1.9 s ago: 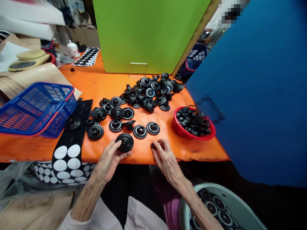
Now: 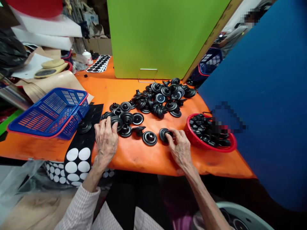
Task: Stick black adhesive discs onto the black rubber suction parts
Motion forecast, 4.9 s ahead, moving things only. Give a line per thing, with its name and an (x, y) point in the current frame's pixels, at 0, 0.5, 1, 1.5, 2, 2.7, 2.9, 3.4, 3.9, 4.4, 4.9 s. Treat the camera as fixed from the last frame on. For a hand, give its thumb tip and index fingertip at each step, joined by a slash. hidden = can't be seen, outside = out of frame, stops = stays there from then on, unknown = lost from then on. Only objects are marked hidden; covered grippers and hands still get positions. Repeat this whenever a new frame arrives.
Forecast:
black rubber suction part: (165, 135) (137, 154) (133, 152) (132, 151) (135, 150) (139, 150) (136, 149) (154, 128) stops
black rubber suction part: (125, 107) (125, 107) (125, 107) (125, 107) (125, 107) (125, 107) (125, 107) (127, 106) (131, 123) (137, 153) (138, 151)
small black cap: hidden hidden hidden (159, 148) (144, 154) hidden hidden hidden hidden hidden hidden
small black cap: hidden hidden hidden hidden hidden hidden hidden hidden hidden (167, 152) (149, 156)
left hand: (116, 123)/(112, 117) (139, 148)/(139, 147) (132, 145)/(134, 147) (131, 145)/(134, 146) (138, 149)/(139, 148) (141, 155)/(141, 147) (138, 149)/(138, 141) (130, 106)/(124, 104) unknown
right hand: (167, 133)/(165, 132) (174, 139)/(169, 134) (196, 127)/(195, 127) (160, 151)/(158, 147) (143, 157)/(141, 147) (141, 156)/(143, 150) (141, 152)/(141, 147) (162, 123)/(161, 123) (212, 125)/(211, 126) (169, 146)/(167, 151) (151, 159)/(149, 151)

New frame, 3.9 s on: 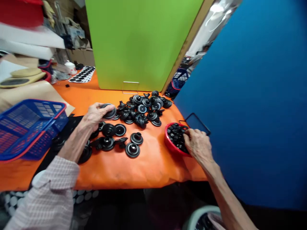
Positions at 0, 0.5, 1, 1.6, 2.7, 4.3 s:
black rubber suction part: (114, 136) (119, 167) (120, 165) (122, 164) (134, 133) (133, 136)
black rubber suction part: hidden (99, 125) (99, 125) (99, 125) (99, 122) (113, 168)
small black cap: hidden (148, 162) (130, 169) hidden hidden hidden
right hand: (185, 133)/(184, 134) (150, 156)/(149, 162) (132, 173)/(130, 164) (127, 170)/(128, 160) (134, 130)/(135, 128) unknown

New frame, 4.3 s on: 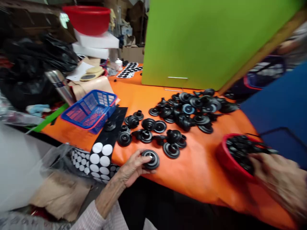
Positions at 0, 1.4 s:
black rubber suction part: (150, 160) (157, 159)
left hand: (150, 156)/(149, 152) (161, 162)/(157, 151)

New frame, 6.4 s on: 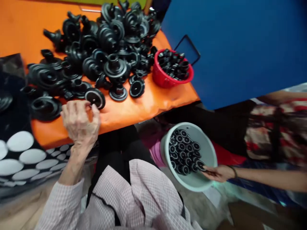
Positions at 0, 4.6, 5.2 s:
black rubber suction part: hidden (97, 151) (86, 116)

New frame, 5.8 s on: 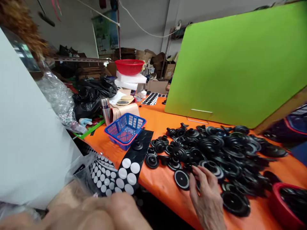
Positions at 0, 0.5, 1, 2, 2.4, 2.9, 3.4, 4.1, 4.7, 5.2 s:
black rubber suction part: (137, 145) (137, 145) (142, 147) (152, 152) (152, 155) (152, 155) (152, 155) (151, 154) (153, 173) (153, 174)
long backing strip of adhesive discs: (132, 161) (132, 161) (130, 161) (133, 172) (135, 171) (137, 170) (137, 164) stops
black adhesive disc: hidden hidden hidden hidden hidden (133, 169) (137, 173) (161, 188) (154, 176) (152, 177)
right hand: (191, 176)/(191, 166) (182, 194)/(181, 184) (139, 149)/(136, 142) (153, 151)/(153, 145) (137, 173)/(135, 164) (135, 168)/(132, 166) (143, 177)/(140, 171) (170, 184)/(169, 177) (165, 174)/(162, 180) (162, 174)/(159, 179)

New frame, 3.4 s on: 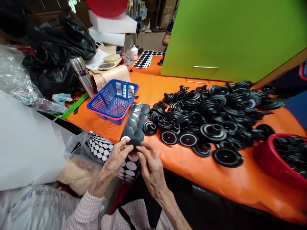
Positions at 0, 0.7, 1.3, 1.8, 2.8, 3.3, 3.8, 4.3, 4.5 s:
black rubber suction part: (150, 128) (147, 125) (150, 144) (150, 145) (143, 146) (127, 121) (123, 97) stops
black adhesive disc: (134, 144) (158, 153) (151, 144) (149, 145) (143, 146) (127, 121) (123, 97) stops
left hand: (137, 145)/(137, 147) (145, 121)/(143, 120) (150, 148)/(151, 136) (151, 150)/(153, 136) (145, 145)/(145, 138) (127, 112)/(126, 107) (130, 147)/(124, 143) (129, 144)/(131, 136) (129, 144)/(131, 136)
right hand: (139, 153)/(135, 147) (170, 154)/(169, 146) (164, 146)/(161, 151) (161, 146)/(157, 151) (152, 147)/(151, 149) (133, 114)/(133, 119) (137, 152)/(138, 142) (138, 145)/(136, 142) (134, 147)/(134, 142)

